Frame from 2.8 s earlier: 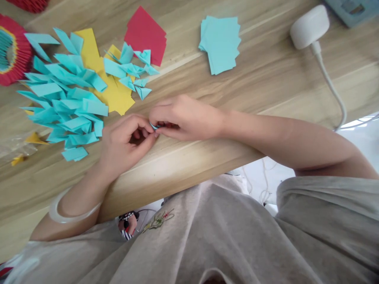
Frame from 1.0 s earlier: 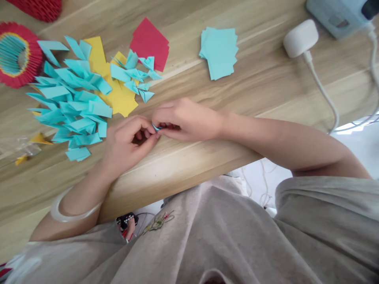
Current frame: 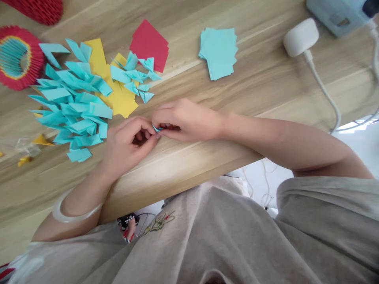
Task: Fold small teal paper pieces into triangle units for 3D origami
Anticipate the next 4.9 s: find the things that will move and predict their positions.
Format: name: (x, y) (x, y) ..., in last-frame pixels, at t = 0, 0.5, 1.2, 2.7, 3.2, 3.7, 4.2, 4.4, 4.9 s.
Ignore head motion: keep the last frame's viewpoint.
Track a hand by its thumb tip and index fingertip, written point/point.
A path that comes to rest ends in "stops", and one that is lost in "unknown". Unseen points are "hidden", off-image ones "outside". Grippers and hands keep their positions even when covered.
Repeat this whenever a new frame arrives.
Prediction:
right hand: (159, 130)/(160, 132) (159, 131)/(160, 131) (157, 133)/(158, 128) (159, 132)/(169, 127) (160, 132)/(168, 129) (155, 131)/(163, 128) (155, 127)/(159, 130) (152, 130)/(158, 129) (159, 132)/(159, 133)

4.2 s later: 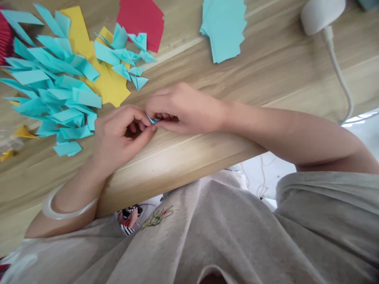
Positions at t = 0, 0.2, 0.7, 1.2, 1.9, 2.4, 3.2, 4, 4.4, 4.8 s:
right hand: (148, 116)/(155, 121) (145, 120)/(154, 120) (155, 123)/(155, 124) (152, 120)/(155, 123) (155, 123)/(155, 124) stops

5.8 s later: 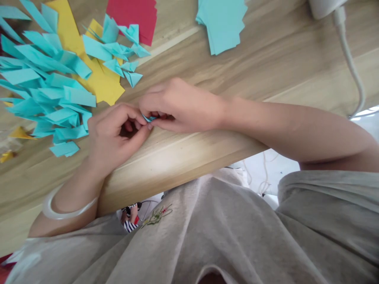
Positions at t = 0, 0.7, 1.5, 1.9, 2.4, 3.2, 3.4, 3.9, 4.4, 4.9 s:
right hand: (148, 122)/(149, 122) (147, 115)/(152, 119) (160, 97)/(180, 112) (149, 122)/(150, 121) (149, 122)/(149, 122) (150, 122)/(152, 122) (148, 121)/(151, 121) (151, 120)/(150, 121) (152, 118)/(150, 121) (152, 120)/(146, 122)

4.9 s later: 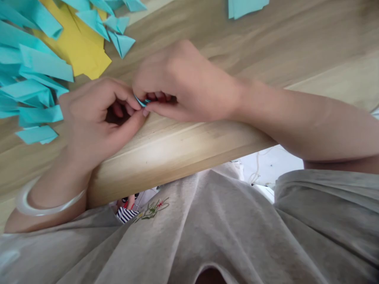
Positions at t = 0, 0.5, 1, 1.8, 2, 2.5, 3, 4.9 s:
left hand: (148, 113)/(137, 109) (146, 109)/(137, 110) (147, 109)/(139, 110) (147, 111)/(134, 108) (148, 113)/(135, 108) (145, 113)/(140, 110) (144, 121)/(143, 104) unknown
right hand: (146, 102)/(139, 106) (144, 101)/(145, 105) (146, 102)/(145, 105) (144, 106)/(145, 103) (146, 107)/(145, 103) (147, 107)/(147, 103) (147, 107)/(147, 104) (145, 105)/(138, 98)

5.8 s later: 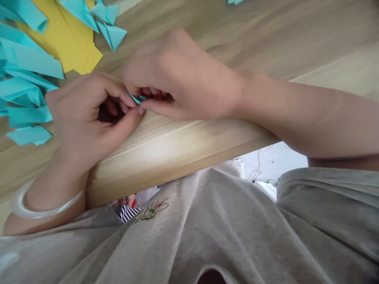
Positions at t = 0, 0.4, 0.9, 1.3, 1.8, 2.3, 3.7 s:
left hand: (142, 113)/(135, 109) (141, 113)/(131, 108) (138, 119)/(139, 99) (140, 116)/(135, 106) (142, 113)/(130, 107) (142, 113)/(129, 108) (137, 108)/(135, 110)
right hand: (145, 104)/(125, 109) (143, 103)/(126, 111) (144, 104)/(124, 110) (145, 105)/(125, 108) (138, 102)/(123, 104) (139, 101)/(119, 106) (139, 123)/(151, 114)

